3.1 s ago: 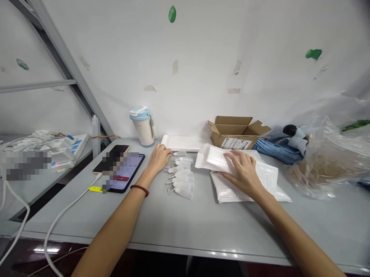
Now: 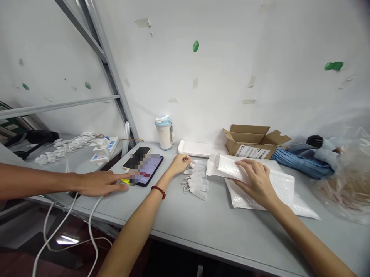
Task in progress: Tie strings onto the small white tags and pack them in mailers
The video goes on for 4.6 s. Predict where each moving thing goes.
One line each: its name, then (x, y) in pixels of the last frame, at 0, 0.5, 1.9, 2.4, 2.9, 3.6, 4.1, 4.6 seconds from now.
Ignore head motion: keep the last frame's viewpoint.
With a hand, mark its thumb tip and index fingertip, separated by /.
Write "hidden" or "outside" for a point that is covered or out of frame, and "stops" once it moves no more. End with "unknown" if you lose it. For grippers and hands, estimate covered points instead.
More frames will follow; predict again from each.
white bubble mailer: (245, 172) (244, 173) (245, 170) (249, 172) (252, 168) (248, 169) (245, 172) (244, 174)
small white tag with string: (199, 167) (199, 167) (199, 167) (199, 167) (199, 167) (192, 170) (206, 162) (216, 166)
left hand: (192, 159)/(192, 161) (193, 158)/(194, 159) (189, 163)/(189, 163) (120, 179)/(118, 177) (181, 151)/(180, 156) (184, 171)/(181, 173) (203, 158)/(199, 159) (214, 166)/(215, 165)
right hand: (234, 177)/(235, 164) (233, 178)/(234, 165) (235, 175)/(238, 164) (237, 174)/(240, 163) (241, 172)/(243, 160) (239, 172)/(241, 161) (234, 176)/(236, 163) (238, 178)/(237, 166)

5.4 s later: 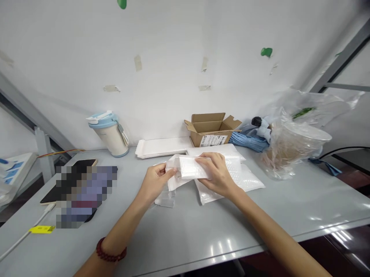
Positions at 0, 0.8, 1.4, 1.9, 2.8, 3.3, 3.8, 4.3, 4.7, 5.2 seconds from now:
white bubble mailer: (202, 167) (209, 171) (208, 173) (211, 171) (255, 191) (265, 183) (253, 192) (248, 190) stops
left hand: (179, 168)/(177, 172) (186, 175)/(180, 174) (191, 176)/(189, 178) (183, 168)/(180, 182) (197, 178)/(203, 169) (219, 183)/(216, 188) (210, 185)/(209, 189) (168, 161)/(170, 163) (154, 153)/(155, 153) (142, 150)/(144, 151)
right hand: (199, 174)/(197, 162) (201, 172)/(191, 163) (196, 178)/(185, 170) (202, 173)/(189, 168) (206, 169)/(204, 175) (204, 165)/(204, 160) (200, 169)/(199, 163) (200, 170)/(200, 167) (206, 163)/(206, 165) (204, 168)/(205, 168)

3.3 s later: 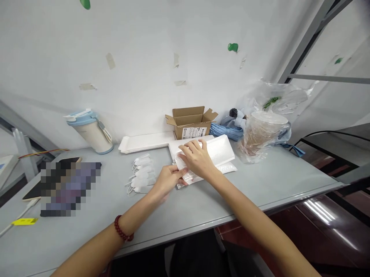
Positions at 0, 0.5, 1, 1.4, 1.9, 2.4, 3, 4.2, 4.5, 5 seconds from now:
white bubble mailer: (205, 155) (201, 165) (197, 163) stops
white bubble mailer: (147, 142) (147, 142) (147, 142) (149, 141) (147, 136) (170, 148) (182, 160) (190, 156) stops
small white tag with string: (142, 160) (142, 160) (142, 160) (142, 160) (142, 160) (142, 160) hidden (140, 157) (129, 149) (155, 160)
left hand: (191, 168)/(189, 173) (184, 171)/(183, 174) (146, 153)/(149, 154) (137, 148)/(139, 148) (123, 145)/(126, 146) (156, 165)/(163, 162) (154, 162)/(158, 160) (139, 161)/(144, 152) (132, 150)/(128, 139) (152, 161)/(156, 164)
right hand: (179, 153)/(180, 150) (177, 158)/(178, 154) (178, 159)/(180, 158) (183, 153)/(183, 155) (179, 157)/(180, 156) (188, 155)/(171, 145) (175, 175)/(164, 151) (178, 163)/(177, 142) (178, 162)/(178, 142) (177, 165)/(174, 150)

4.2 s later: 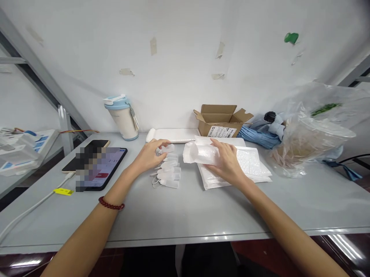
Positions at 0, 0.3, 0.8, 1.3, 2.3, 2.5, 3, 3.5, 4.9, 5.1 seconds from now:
small white tag with string: (167, 148) (163, 139) (186, 155) (181, 153) hidden hidden hidden hidden hidden hidden
small white tag with string: (171, 157) (171, 157) (171, 157) (171, 157) (171, 157) (171, 157) (171, 157) (168, 142) (155, 147) (158, 141)
left hand: (166, 152)/(171, 144) (165, 140)/(161, 129) (182, 155)/(185, 159) (176, 152)/(178, 156) (165, 143)/(164, 139) (163, 136)/(163, 138) (166, 145)/(165, 146) (162, 146)/(160, 148) (155, 154)/(152, 156) (159, 146)/(158, 148)
right hand: (206, 161)/(209, 139) (206, 160)/(209, 139) (205, 163)/(204, 146) (206, 160)/(208, 146) (209, 158)/(210, 146) (210, 157)/(211, 144) (210, 157)/(212, 144) (209, 160)/(209, 145) (209, 161)/(209, 147) (208, 162)/(207, 148)

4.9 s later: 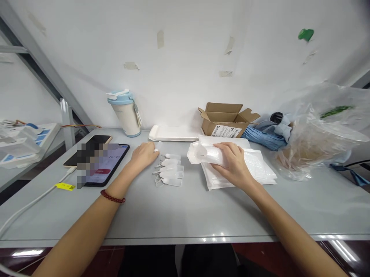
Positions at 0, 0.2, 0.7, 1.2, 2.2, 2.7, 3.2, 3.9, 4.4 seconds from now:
white bubble mailer: (223, 157) (223, 157) (223, 158) (222, 159) (216, 160) (228, 152) (236, 146) (229, 143) (226, 140)
small white tag with string: (159, 146) (162, 140) (191, 151) (196, 157) hidden hidden hidden hidden hidden
left hand: (157, 152)/(155, 155) (162, 145)/(161, 147) (184, 153)/(195, 153) (191, 156)/(197, 158) (198, 154)/(192, 159) (200, 157)/(203, 150) (209, 144)/(209, 148) (206, 140)/(202, 141) (170, 138)/(170, 138)
right hand: (212, 161)/(213, 147) (212, 162)/(212, 148) (209, 162)/(207, 151) (207, 164)/(203, 152) (214, 163)/(200, 153) (220, 155)/(209, 145) (219, 148)/(221, 138) (224, 147)/(219, 140) (222, 148)/(220, 141)

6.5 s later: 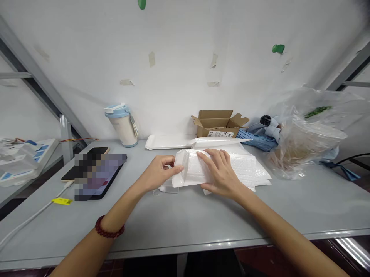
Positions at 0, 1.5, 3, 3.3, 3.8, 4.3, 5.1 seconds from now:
white bubble mailer: (213, 168) (216, 165) (220, 162) (220, 162) (221, 163) (218, 167) (212, 171)
small white tag with string: hidden hidden (171, 152) (174, 153) (180, 153) hidden hidden
left hand: (185, 167)/(183, 171) (182, 163)/(184, 159) (172, 149)/(168, 145) (178, 155)/(173, 144) (177, 158)/(173, 153) (185, 167)/(190, 165) (192, 172)/(191, 168)
right hand: (198, 180)/(197, 153) (206, 170)/(202, 155) (209, 166)/(206, 151) (209, 167)/(205, 151) (208, 167)/(204, 152) (205, 171)/(201, 159) (201, 181)/(198, 156)

